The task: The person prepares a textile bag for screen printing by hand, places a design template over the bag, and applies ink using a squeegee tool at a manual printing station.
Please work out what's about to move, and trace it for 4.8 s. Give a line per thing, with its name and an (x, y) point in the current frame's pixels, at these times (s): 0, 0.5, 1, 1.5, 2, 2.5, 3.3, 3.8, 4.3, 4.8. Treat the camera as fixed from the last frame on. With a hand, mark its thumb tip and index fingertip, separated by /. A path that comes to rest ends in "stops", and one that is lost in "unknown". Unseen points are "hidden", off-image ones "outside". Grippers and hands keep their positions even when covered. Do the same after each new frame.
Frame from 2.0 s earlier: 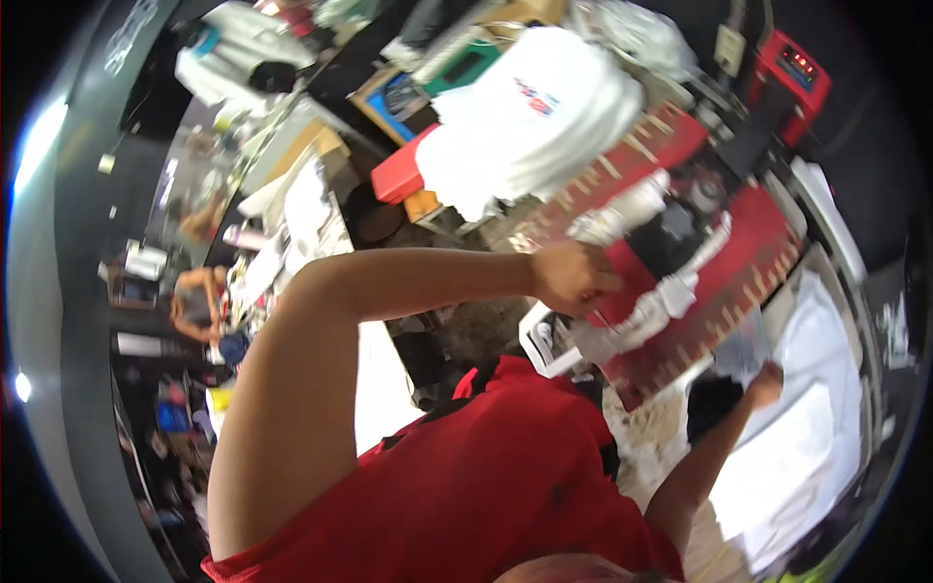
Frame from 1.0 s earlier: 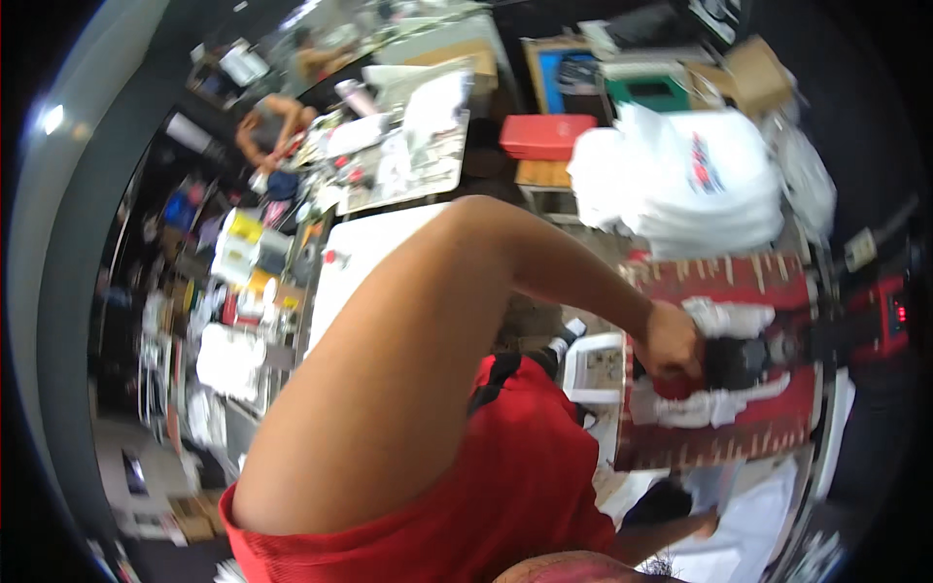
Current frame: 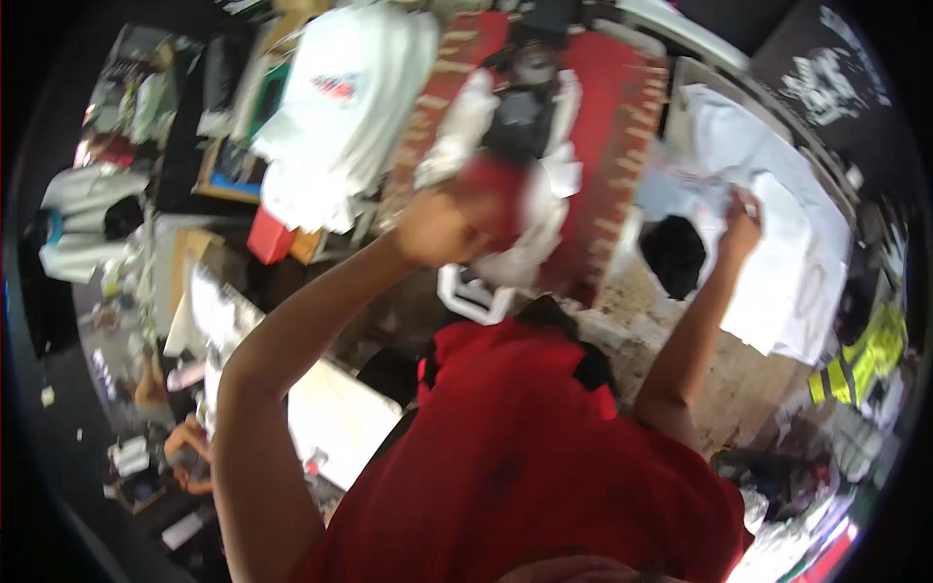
red heat press lid with wrapped handle: (522, 153) (497, 45) stops
clear transfer film with red and blue logo: (688, 189) (703, 299) (576, 336) (548, 306) (555, 318) (559, 303) (551, 304) (552, 320) (387, 233) (508, 182)
white tote bag: (474, 294) (474, 294) (474, 294) (474, 294) (478, 243) (487, 227) (493, 202) (498, 191) (490, 177) (491, 173)
left hand: (483, 216)/(491, 205) (352, 225)/(352, 238) (415, 223)/(421, 234) (414, 215)/(414, 221) (424, 211)/(419, 209) (426, 215)/(419, 209) (423, 213)/(420, 210) (424, 214)/(421, 210) (419, 214)/(417, 211) (310, 167)/(319, 177)
right hand: (733, 185)/(739, 185) (728, 318)/(747, 302) (594, 322)/(593, 311) (577, 284)/(578, 287) (566, 286)/(580, 298) (575, 279)/(589, 281) (576, 281)/(585, 282) (586, 302)/(594, 298) (423, 272)/(417, 259) (562, 202)/(565, 198)

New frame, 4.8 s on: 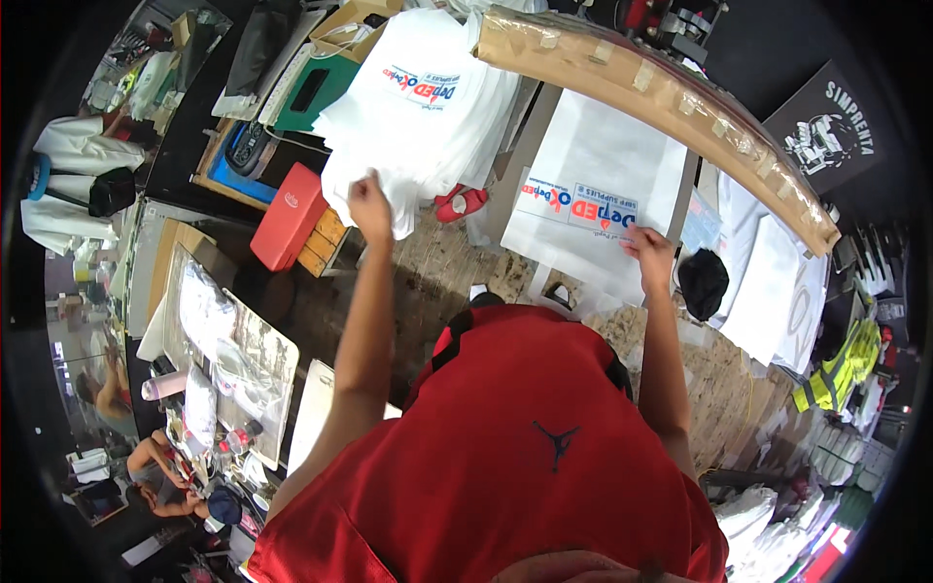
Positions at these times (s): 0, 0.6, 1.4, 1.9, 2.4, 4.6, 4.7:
clear transfer film with red and blue logo: (579, 208) (592, 181) (603, 175) stops
left hand: (373, 167)/(377, 181) (377, 140)/(377, 167) (603, 239)/(606, 194) (601, 239)/(603, 193) unknown
right hand: (629, 229)/(629, 226) (632, 217)/(636, 214) (644, 208)/(647, 206) (642, 211)/(645, 207) (635, 226)/(658, 206) (649, 215)/(655, 223) (645, 214)/(651, 224)

